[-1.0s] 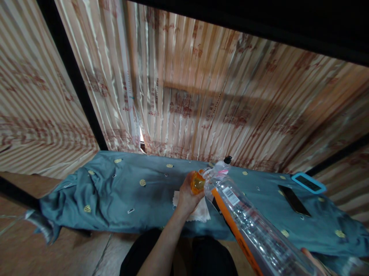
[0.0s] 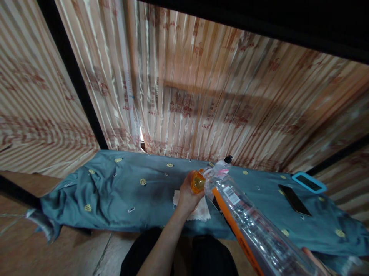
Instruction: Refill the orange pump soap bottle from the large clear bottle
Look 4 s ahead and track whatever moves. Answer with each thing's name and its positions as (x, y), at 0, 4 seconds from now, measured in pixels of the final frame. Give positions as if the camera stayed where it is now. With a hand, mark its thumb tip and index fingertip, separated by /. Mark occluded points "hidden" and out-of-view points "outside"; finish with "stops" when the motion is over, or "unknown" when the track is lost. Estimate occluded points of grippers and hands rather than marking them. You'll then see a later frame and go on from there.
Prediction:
right hand: (296, 253)/(286, 235) (300, 255)/(287, 253)

